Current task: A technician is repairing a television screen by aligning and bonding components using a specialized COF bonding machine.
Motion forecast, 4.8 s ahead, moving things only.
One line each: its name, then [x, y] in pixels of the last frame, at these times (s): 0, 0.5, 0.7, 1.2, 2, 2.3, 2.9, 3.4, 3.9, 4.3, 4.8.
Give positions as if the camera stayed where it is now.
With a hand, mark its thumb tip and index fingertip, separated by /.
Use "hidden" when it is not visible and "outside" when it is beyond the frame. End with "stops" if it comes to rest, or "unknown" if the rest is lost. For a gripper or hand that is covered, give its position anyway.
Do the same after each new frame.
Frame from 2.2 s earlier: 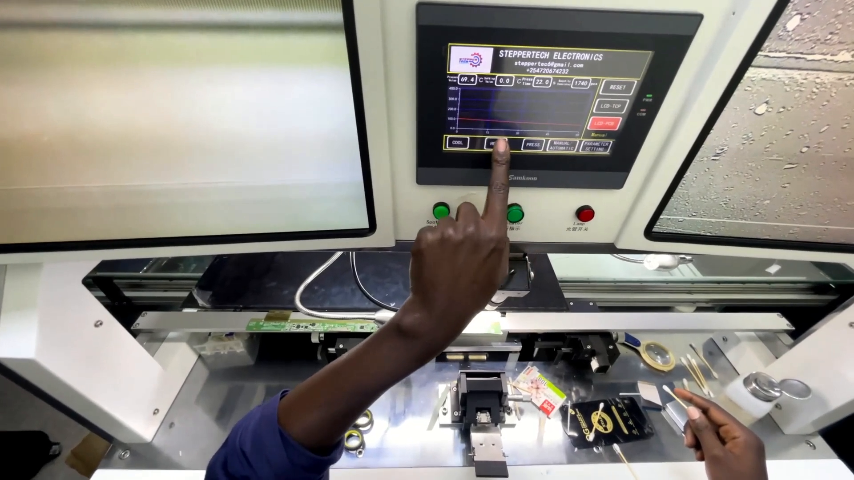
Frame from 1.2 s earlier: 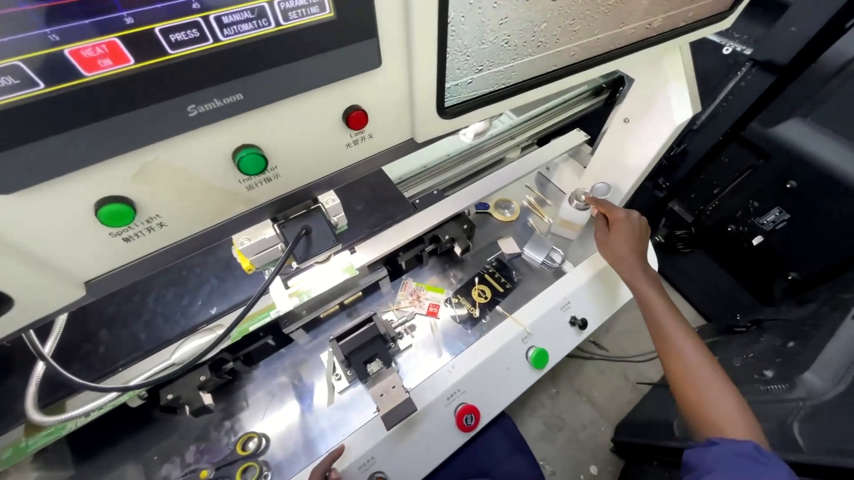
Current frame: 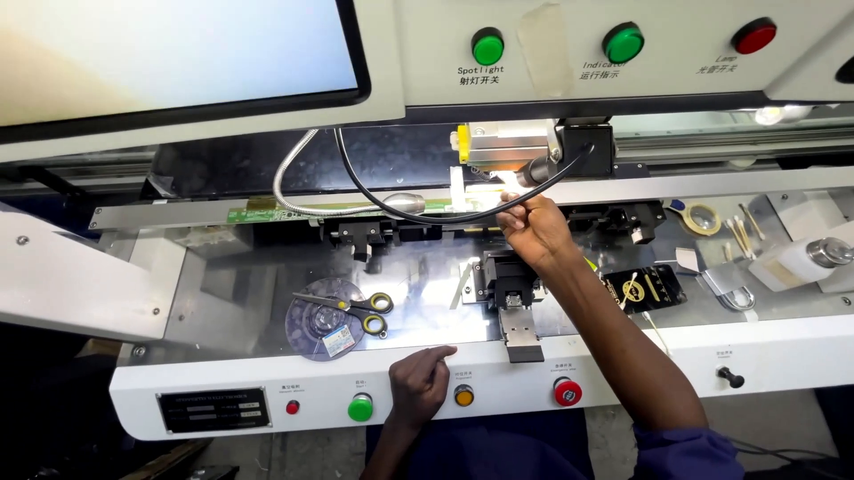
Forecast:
cotton swab with wooden stick: [508, 195] [507, 194] [487, 195] [495, 198] [506, 199] [525, 193] [534, 190] [524, 190] [528, 189] [531, 191] [492, 197]
right hand: [510, 208]/[520, 193] [515, 191]/[525, 192] [491, 204]/[502, 195] [503, 196]/[511, 193] [508, 205]/[516, 195] [523, 203]/[528, 180] [529, 195]/[545, 200] [503, 207]/[518, 199] [524, 198]/[534, 191] [530, 192]/[540, 198] [496, 206]/[510, 206]

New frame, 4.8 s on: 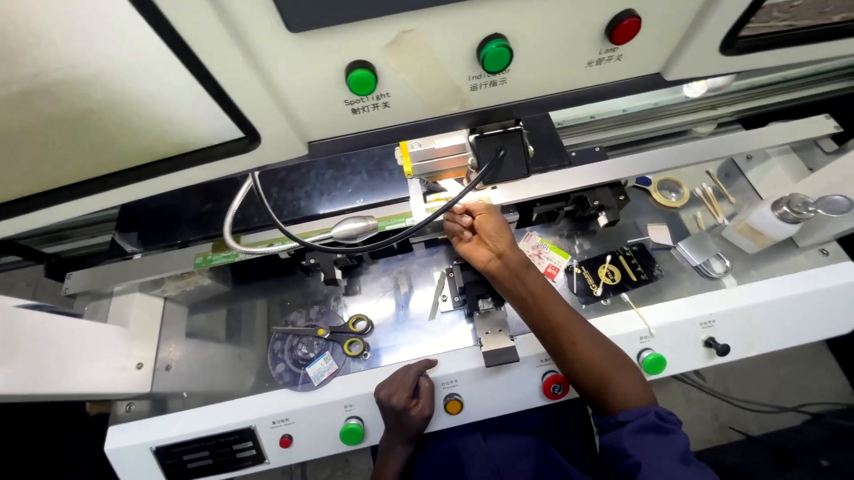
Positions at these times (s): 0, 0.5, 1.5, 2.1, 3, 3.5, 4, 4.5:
cotton swab with wooden stick: [450, 204] [789, 208] [499, 202] [469, 205] [458, 212] [449, 209] [471, 204] [486, 200]
right hand: [455, 212]/[468, 211] [792, 213]/[784, 196] [514, 213]/[497, 194] [470, 206]/[479, 199] [464, 221]/[474, 208] [457, 218]/[466, 207] [473, 216]/[476, 198] [482, 212]/[490, 191]

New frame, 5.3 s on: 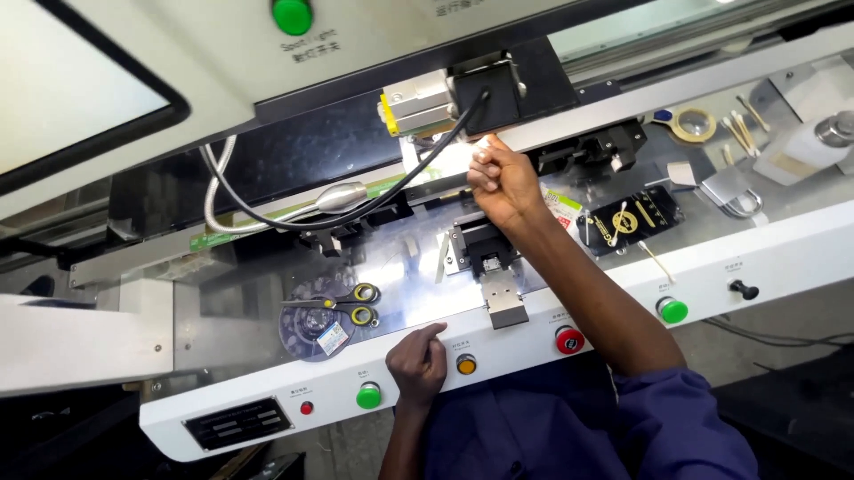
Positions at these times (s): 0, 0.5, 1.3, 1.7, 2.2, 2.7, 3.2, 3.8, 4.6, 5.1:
cotton swab with wooden stick: [482, 143] [480, 127] [482, 141] [529, 128] [850, 123] [833, 126] [482, 143] stops
right hand: [480, 156]/[488, 135] [485, 146]/[480, 119] [485, 155]/[485, 133] [533, 145]/[523, 117] outside/[853, 122] [843, 130]/[830, 110] [485, 156]/[488, 131] [487, 160]/[499, 150] [485, 163]/[495, 137] [485, 161]/[494, 136]

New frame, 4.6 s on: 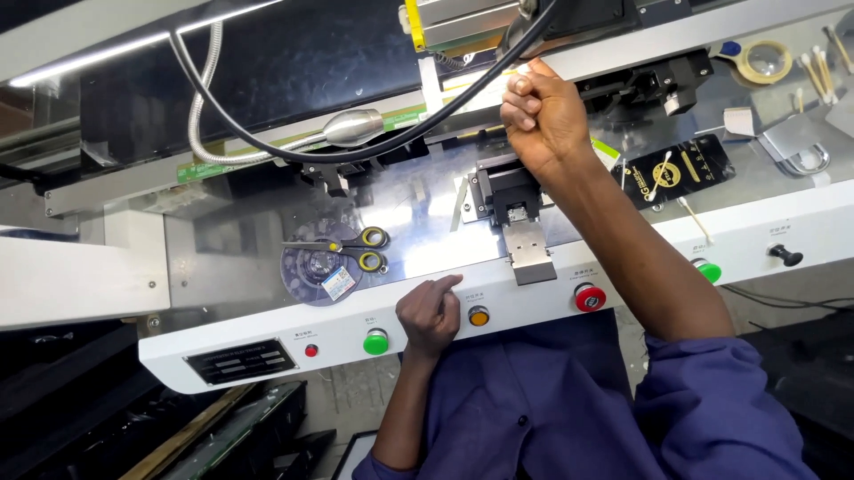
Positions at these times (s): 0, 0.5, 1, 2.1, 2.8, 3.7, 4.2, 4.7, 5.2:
cotton swab with wooden stick: [523, 69] [521, 68] [525, 70] [467, 95] [513, 77] outside outside [745, 77] hidden
right hand: [519, 91]/[530, 59] [519, 89]/[529, 59] [523, 89]/[535, 60] [466, 109]/[485, 98] [510, 98]/[518, 67] outside outside [753, 94]/[739, 63] [519, 80]/[526, 75]

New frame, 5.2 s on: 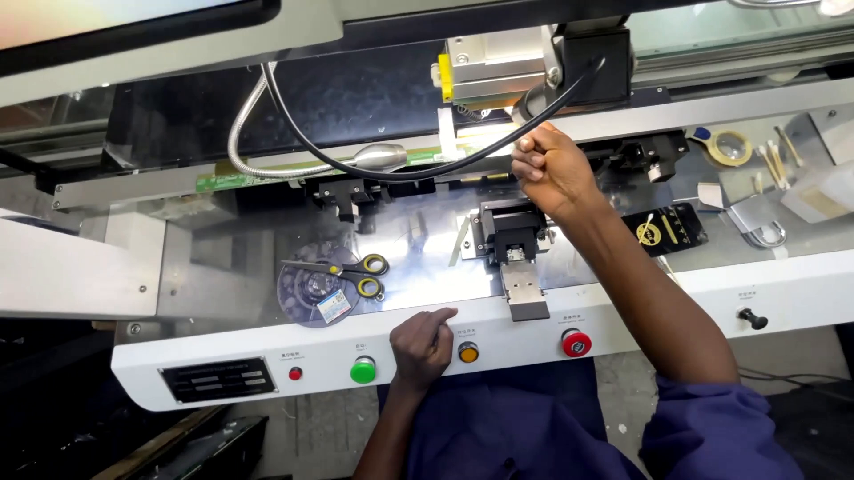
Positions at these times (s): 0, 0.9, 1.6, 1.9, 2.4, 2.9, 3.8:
cotton swab with wooden stick: hidden hidden hidden hidden [476, 140] [481, 139] [533, 131]
right hand: [524, 135]/[531, 131] [522, 142]/[534, 133] [532, 135]/[548, 146] [516, 142]/[527, 133] [475, 145]/[487, 142] [480, 145]/[491, 140] [531, 137]/[533, 119]

